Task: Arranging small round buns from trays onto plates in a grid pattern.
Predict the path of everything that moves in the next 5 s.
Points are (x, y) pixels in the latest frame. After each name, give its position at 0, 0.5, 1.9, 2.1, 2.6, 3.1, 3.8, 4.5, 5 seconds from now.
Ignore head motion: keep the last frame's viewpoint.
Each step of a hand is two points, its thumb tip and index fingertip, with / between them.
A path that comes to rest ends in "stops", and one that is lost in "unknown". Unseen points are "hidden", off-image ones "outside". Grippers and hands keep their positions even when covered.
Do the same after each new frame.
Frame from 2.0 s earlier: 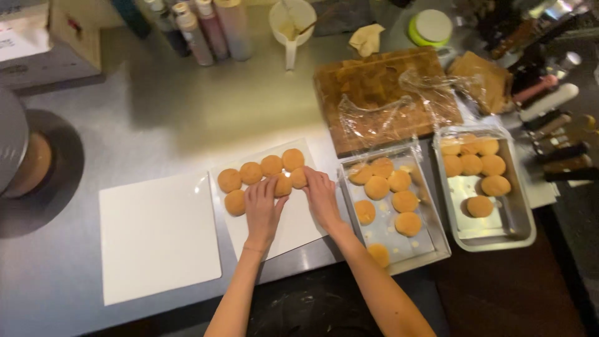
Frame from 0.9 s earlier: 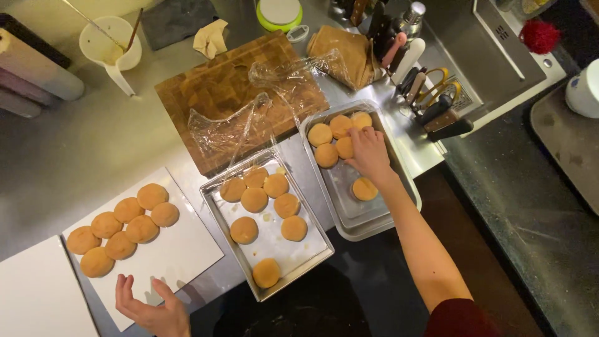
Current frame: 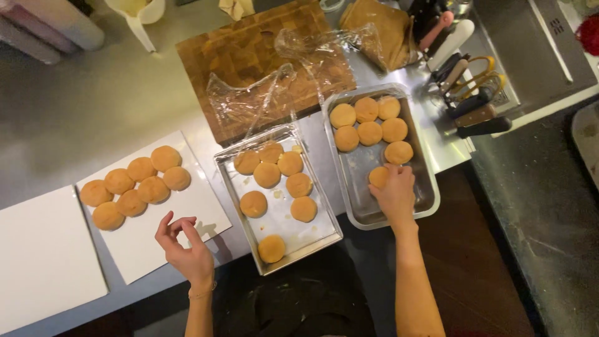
small round bun: (380, 177) (377, 169) (127, 235) (127, 235) (127, 235) (121, 237) (122, 235) (118, 238) (72, 271)
small round bun: (246, 162) (246, 162) (246, 162) (246, 161) (243, 165) (149, 225) (140, 225) (125, 231) (102, 246)
left hand: (187, 223)/(171, 213) (84, 261)/(66, 253) (103, 250)/(106, 240) (98, 255)/(94, 245) (96, 258)/(88, 250) (122, 247)/(81, 236) (123, 249)/(85, 239) (124, 249)/(85, 242) (72, 278)/(33, 283)
right hand: (370, 188)/(387, 164) (362, 178)/(381, 160) (240, 178)/(244, 162) (235, 177)/(241, 158) (235, 175)/(237, 151) (133, 236)/(146, 210) (143, 240)/(147, 213) (131, 245)/(120, 215) (111, 257)/(103, 229)

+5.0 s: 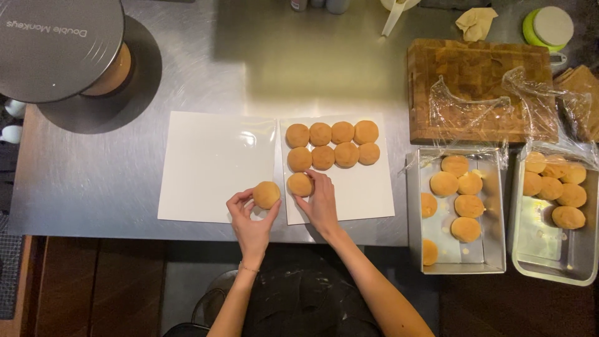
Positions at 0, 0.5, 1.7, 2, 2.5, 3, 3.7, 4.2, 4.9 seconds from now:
small round bun: (267, 195) (328, 180) stops
small round bun: (429, 252) (429, 252) (429, 252) (429, 252) (429, 252) (429, 252) (429, 252) (420, 249) (356, 179)
small round bun: (465, 228) (465, 228) (465, 228) (465, 228) (460, 227) (454, 228) (453, 235) stops
left hand: (280, 202)/(249, 191) (332, 194)/(319, 172) (312, 200)/(290, 177) (312, 202)/(291, 179) (332, 186)/(322, 169) (339, 193)/(329, 175) (376, 204)/(377, 192) (349, 201)/(350, 194) (333, 194)/(326, 174)
right hand: (296, 196)/(308, 171) (350, 194)/(351, 173) (325, 195)/(339, 172) (370, 207)/(382, 188) (466, 235)/(490, 226) (453, 222)/(482, 224) (448, 232)/(477, 231) (416, 258)/(428, 239) (354, 189)/(369, 167)

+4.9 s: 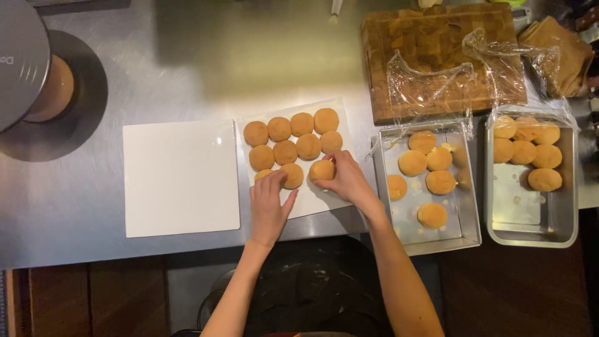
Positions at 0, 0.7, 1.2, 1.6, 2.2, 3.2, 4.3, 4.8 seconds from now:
small round bun: (396, 187) (396, 187) (396, 187) (393, 187) (339, 165) (332, 167) stops
left hand: (295, 192)/(284, 173) (297, 191)/(287, 167) (303, 197)/(291, 179) (297, 203)/(288, 187) (262, 197)/(250, 183) (258, 195)/(248, 183) (245, 143)/(235, 132) (233, 149)/(230, 138)
right hand: (319, 183)/(332, 158) (319, 183)/(325, 159) (408, 193)/(415, 174) (390, 200)/(399, 178) (335, 176)/(345, 153) (351, 184)/(353, 174) (338, 151)/(345, 138) (359, 179)/(364, 167)

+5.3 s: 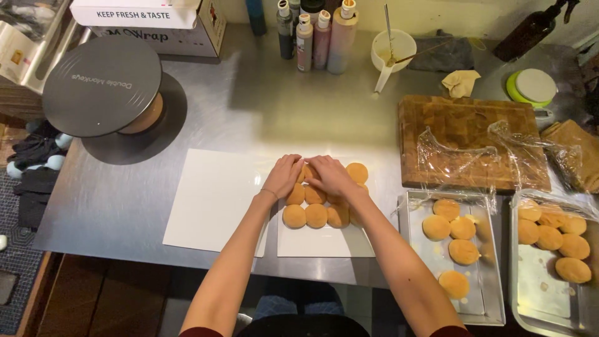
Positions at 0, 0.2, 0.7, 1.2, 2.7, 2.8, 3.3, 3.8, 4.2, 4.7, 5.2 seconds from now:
white square plate: (325, 204) (325, 204) (325, 204) (325, 204) (232, 178) (176, 157) (104, 113) (75, 105) (36, 90) stops
small round bun: (316, 216) (316, 216) (316, 216) (316, 216) (228, 194) (178, 175) (113, 131) (104, 126) (78, 117) (85, 120) (78, 119)
small round bun: (294, 216) (294, 216) (294, 216) (294, 216) (193, 196) (140, 178) (76, 133) (60, 129) (25, 115) (25, 115) (36, 115)
small round bun: (338, 216) (338, 216) (338, 216) (338, 216) (249, 191) (198, 168) (127, 122) (110, 115) (83, 108) (93, 110) (86, 109)
small round bun: (356, 217) (356, 217) (356, 217) (356, 217) (275, 187) (220, 162) (144, 115) (123, 107) (114, 105) (118, 108) (100, 102)
small round bun: (292, 173) (291, 173) (294, 172) (294, 172) (199, 137) (144, 122) (80, 92) (65, 88) (41, 79) stops
small round bun: (311, 172) (311, 172) (316, 171) (316, 173) (222, 134) (167, 118) (98, 86) (82, 81) (65, 74) stops
small round bun: (336, 171) (336, 171) (337, 171) (338, 172) (244, 131) (187, 112) (114, 79) (91, 73) (74, 65) stops
small round bun: (357, 173) (357, 173) (356, 172) (357, 171) (272, 129) (212, 108) (133, 73) (106, 66) (90, 58) stops
small round bun: (295, 194) (295, 194) (295, 194) (295, 194) (190, 165) (135, 148) (67, 109) (42, 103) (4, 86) stops
small round bun: (314, 194) (314, 194) (314, 194) (314, 194) (221, 162) (166, 145) (94, 105) (69, 98) (32, 84) stops
small round bun: (334, 196) (334, 196) (334, 196) (334, 196) (245, 159) (187, 138) (111, 97) (81, 89) (50, 76) stops
small round bun: (359, 192) (359, 192) (359, 192) (359, 192) (271, 157) (211, 134) (129, 91) (93, 82) (63, 70) stops
left hand: (301, 164)/(299, 157) (301, 166)/(301, 157) (340, 172)/(337, 159) (344, 177)/(339, 163) (156, 216)/(182, 216) (105, 201)/(141, 204) (45, 155)/(85, 159) (35, 148)/(49, 147) (93, 125)/(61, 98) (108, 121)/(81, 94) (76, 128)/(44, 100)
right hand: (308, 176)/(309, 157) (308, 180)/(308, 164) (352, 173)/(363, 157) (349, 181)/(358, 161) (306, 201)/(299, 202) (251, 175)/(246, 178) (180, 126)/(179, 132) (150, 138)/(164, 124) (119, 128)/(127, 89) (125, 124)/(130, 88) (106, 127)/(107, 86)

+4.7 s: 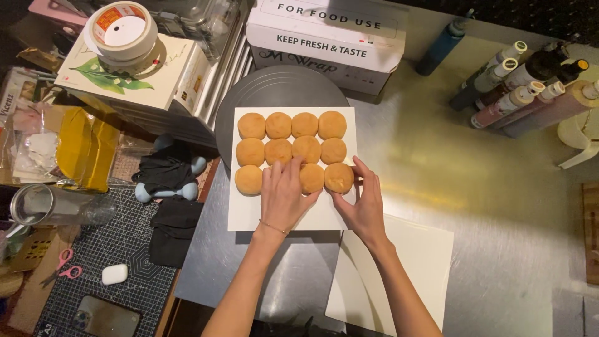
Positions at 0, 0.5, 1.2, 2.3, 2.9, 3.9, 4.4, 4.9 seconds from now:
small round bun: (249, 180) (256, 180) (259, 182) (258, 184) (261, 186) stops
left hand: (319, 188)/(302, 158) (291, 197)/(268, 163) (299, 190)/(279, 161) (274, 196)/(240, 169) (289, 185)/(258, 157) (302, 140)/(280, 124) (265, 162)/(239, 142) (268, 165)/(244, 139)
right hand: (333, 192)/(355, 156) (323, 200)/(352, 161) (312, 192)/(324, 160) (337, 189)/(359, 161) (355, 166)/(373, 144) (336, 141)/(355, 116) (270, 164)/(283, 135) (279, 126)/(293, 108)

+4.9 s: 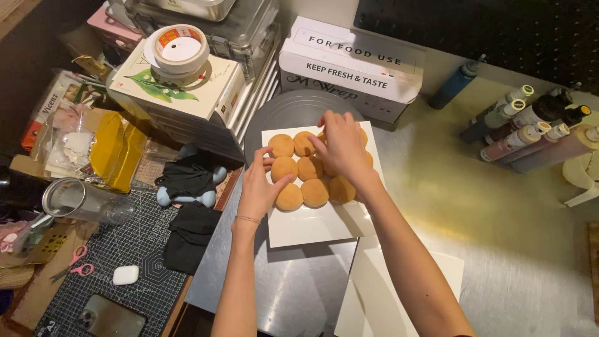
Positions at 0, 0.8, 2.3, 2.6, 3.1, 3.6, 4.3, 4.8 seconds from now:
white square plate: (401, 295) (401, 295) (390, 291) (472, 330) (470, 322) (456, 318) stops
small round bun: (281, 146) (283, 146) (344, 148) hidden hidden hidden hidden hidden
left hand: (293, 176)/(273, 151) (296, 147)/(280, 126) (359, 305)/(359, 280) outside outside outside outside outside
right hand: (306, 141)/(320, 126) (325, 126)/(325, 106) outside outside outside outside outside outside

